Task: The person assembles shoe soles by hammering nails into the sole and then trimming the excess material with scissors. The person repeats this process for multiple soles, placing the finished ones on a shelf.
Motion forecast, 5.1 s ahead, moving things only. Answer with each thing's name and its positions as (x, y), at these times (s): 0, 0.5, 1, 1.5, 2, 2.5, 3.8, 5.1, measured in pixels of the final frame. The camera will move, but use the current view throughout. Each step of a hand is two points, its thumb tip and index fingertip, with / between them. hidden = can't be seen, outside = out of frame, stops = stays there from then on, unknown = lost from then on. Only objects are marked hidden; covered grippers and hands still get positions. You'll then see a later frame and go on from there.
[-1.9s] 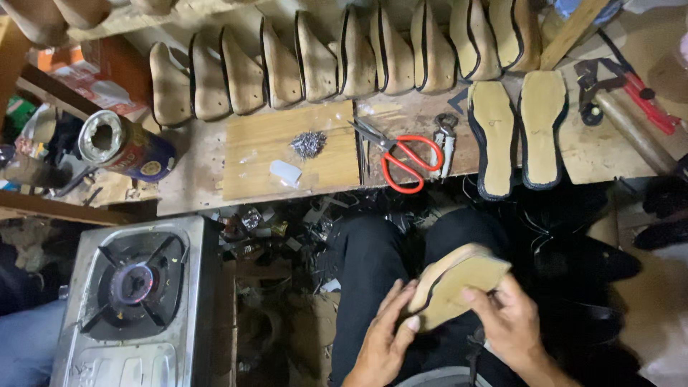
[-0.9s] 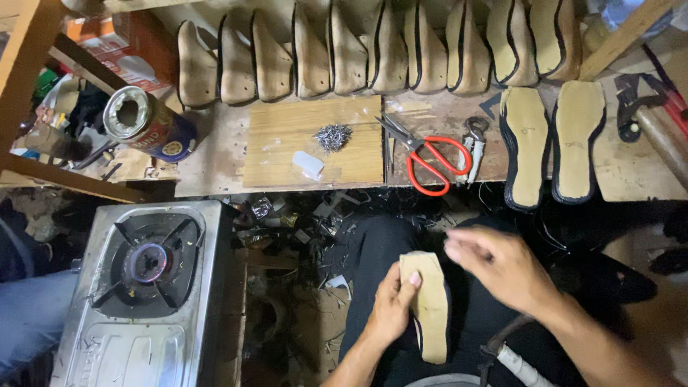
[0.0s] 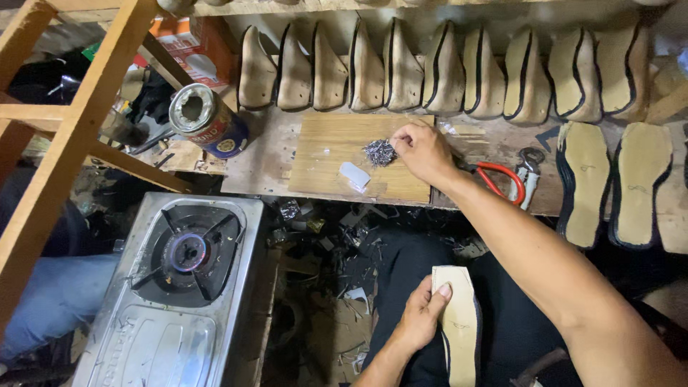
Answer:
wooden shoe last with tan insole: (458, 325) (457, 324) (476, 329) (475, 331) (475, 331) (471, 331) (469, 328) (417, 337)
red-handled scissors: (492, 180) (492, 180) (492, 180) (492, 180) (492, 180) (492, 180) (492, 180) (472, 183)
hammer with white-wrapped handle: (534, 378) (534, 378) (534, 378) (534, 378) (534, 378) (532, 379) (521, 350) outside
left hand: (448, 288)/(454, 280) (448, 287)/(454, 280) (481, 293)/(469, 267) (485, 302)/(484, 285) (478, 303)/(481, 297) (476, 299)/(477, 297) (482, 309)/(471, 278) (419, 294)/(418, 282)
right hand: (393, 143)/(395, 142) (385, 136)/(388, 136) (476, 237)/(476, 242) (497, 297)/(497, 301) (489, 305)/(497, 304) outside/(518, 366) (525, 375)/(522, 348) (476, 200)/(476, 171)

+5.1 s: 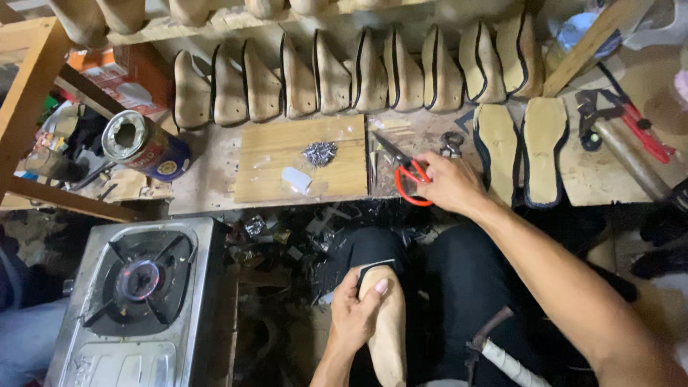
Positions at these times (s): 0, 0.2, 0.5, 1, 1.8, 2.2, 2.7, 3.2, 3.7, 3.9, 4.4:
wooden shoe last with tan insole: (385, 325) (374, 317) (381, 320) (385, 333) (392, 334) (388, 329) (358, 309) (314, 283) (315, 290) (312, 298) (323, 296)
red-handled scissors: (406, 170) (440, 219) (438, 322) (432, 329) (435, 322) (453, 297) (476, 260) (444, 317) (446, 331) (449, 334) (442, 328)
left hand: (381, 283)/(380, 272) (355, 273)/(359, 260) (347, 268)/(355, 251) (352, 286)/(360, 266) (369, 292)/(375, 274) (380, 284)/(388, 268) (414, 317)/(412, 283) (378, 301)/(370, 277) (382, 317)/(376, 292) (380, 327)/(372, 299) (388, 334)/(382, 305)
right hand: (423, 187)/(419, 160) (437, 235)/(431, 212) (435, 340)/(442, 324) (433, 345)/(430, 318) (436, 332)/(443, 322) (430, 317)/(434, 295) (443, 274)/(435, 267) (436, 336)/(448, 320) (445, 343)/(448, 323) (449, 345)/(453, 328) (442, 340)/(448, 329)

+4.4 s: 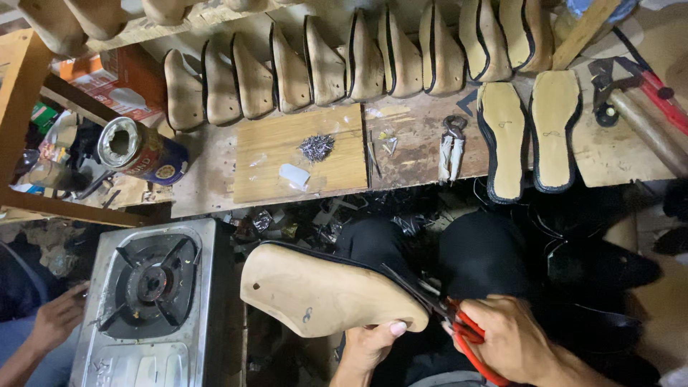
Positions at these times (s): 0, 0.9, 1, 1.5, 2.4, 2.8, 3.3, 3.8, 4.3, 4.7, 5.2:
wooden shoe last with tan insole: (331, 291) (411, 284) (397, 283) (388, 321) (376, 330) (373, 310) (352, 260) outside outside outside outside
red-handled scissors: (451, 320) (527, 269) (509, 279) (459, 297) (440, 244) (395, 154) (401, 152) stops
left hand: (397, 327)/(390, 297) (354, 302)/(338, 266) (337, 285)/(334, 258) (395, 293)/(397, 275) (395, 305)/(398, 286) (370, 272)/(368, 258) (290, 230)/(305, 219) (399, 249)/(399, 238) (410, 265)/(411, 259) stops
right hand: (452, 332)/(458, 320) (509, 274)/(494, 262) (493, 289)/(476, 277) (458, 318)/(459, 285) (439, 264)/(455, 246) (397, 167)/(408, 150) (414, 308)/(410, 269) (593, 108)/(561, 88) outside (504, 51)/(490, 59) (408, 175)/(407, 158)

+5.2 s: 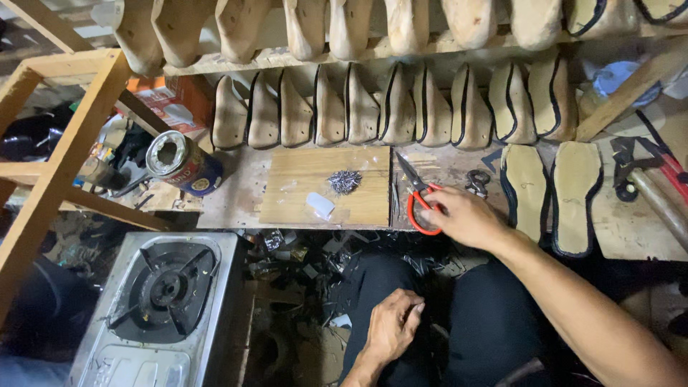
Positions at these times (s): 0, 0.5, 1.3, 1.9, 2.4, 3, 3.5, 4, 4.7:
wooden shoe last: (534, 20) (534, 20) (534, 20) (534, 20) (534, 20) outside outside (389, 266) (439, 295)
left hand: (419, 307)/(420, 302) (401, 307)/(397, 307) outside outside (165, 342)/(152, 350) (382, 325)/(375, 301) (412, 330)/(409, 307) (421, 302)/(399, 260) (404, 302)/(421, 269)
right hand: (425, 216)/(425, 200) (419, 232)/(421, 208) (424, 227)/(425, 204) (418, 226)/(420, 202) (437, 178)/(442, 158) (533, 8)/outside outside (465, 294)/(469, 264) (590, 211)/(587, 192)

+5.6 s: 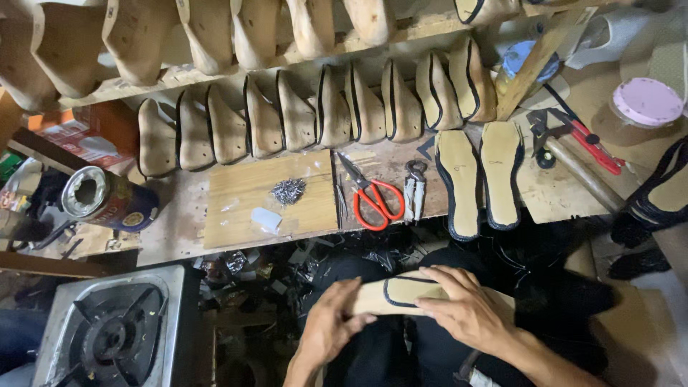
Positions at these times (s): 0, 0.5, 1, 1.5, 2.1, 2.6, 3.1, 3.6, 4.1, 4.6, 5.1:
wooden shoe last: (392, 298) (404, 294) (407, 295) (409, 295) (400, 302) (414, 300) (419, 299) (417, 297) (429, 291) stops
tan insole with black edge: (449, 298) (413, 291) (414, 291) (414, 291) (403, 311) (416, 302) (421, 297) (418, 295) (431, 288) stops
left hand: (372, 320)/(358, 279) (368, 317)/(350, 279) (372, 320)/(354, 280) (372, 310)/(355, 279) (347, 319)/(342, 302) (369, 301)/(362, 288) (379, 293)/(372, 283) (379, 290)/(373, 280) (382, 289)/(375, 278) (380, 293)/(374, 280) (379, 296)/(374, 277)
right hand: (430, 315)/(421, 300) (396, 306)/(386, 288) (398, 305)/(388, 289) (396, 307)/(387, 289) (460, 307)/(453, 282) (467, 300)/(463, 281) (338, 204)/(336, 194) (318, 181)/(317, 182) (364, 288)/(367, 283) (362, 292)/(363, 286) (364, 299)/(361, 291)

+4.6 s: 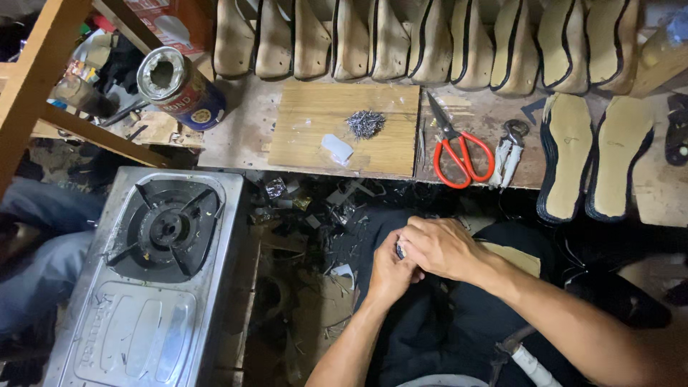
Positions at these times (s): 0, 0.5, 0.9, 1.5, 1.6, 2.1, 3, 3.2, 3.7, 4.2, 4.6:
wooden shoe last: (473, 262) (476, 262) (454, 263) (454, 263) (456, 264) (454, 264) (481, 273) (469, 300) (448, 314) (436, 297) (442, 292)
tan insole with black edge: (478, 259) (482, 259) (459, 261) (459, 262) (461, 262) (459, 262) (483, 290) (474, 314) (447, 317) (435, 297) (440, 292)
hammer with white-wrapped handle: (525, 358) (525, 358) (512, 359) (427, 268) (443, 280) (476, 304) (519, 366) stops
left hand: (419, 250)/(415, 237) (418, 254)/(416, 234) (416, 244)/(407, 231) (412, 246)/(404, 228) (412, 248)/(405, 230) (409, 250)/(404, 232) (413, 294)/(408, 276) (435, 330)/(435, 292) (453, 301)/(455, 284) (435, 257)/(438, 250) (438, 256)/(442, 251)
right hand: (406, 246)/(408, 240) (407, 252)/(405, 245) (510, 375)/(500, 335) (435, 298)/(430, 275) (446, 304)/(437, 288) (447, 306)/(444, 287) (519, 311)/(529, 284) (481, 324)/(493, 294) (460, 314)/(463, 283) (393, 144)/(390, 135) (376, 135)/(381, 133)

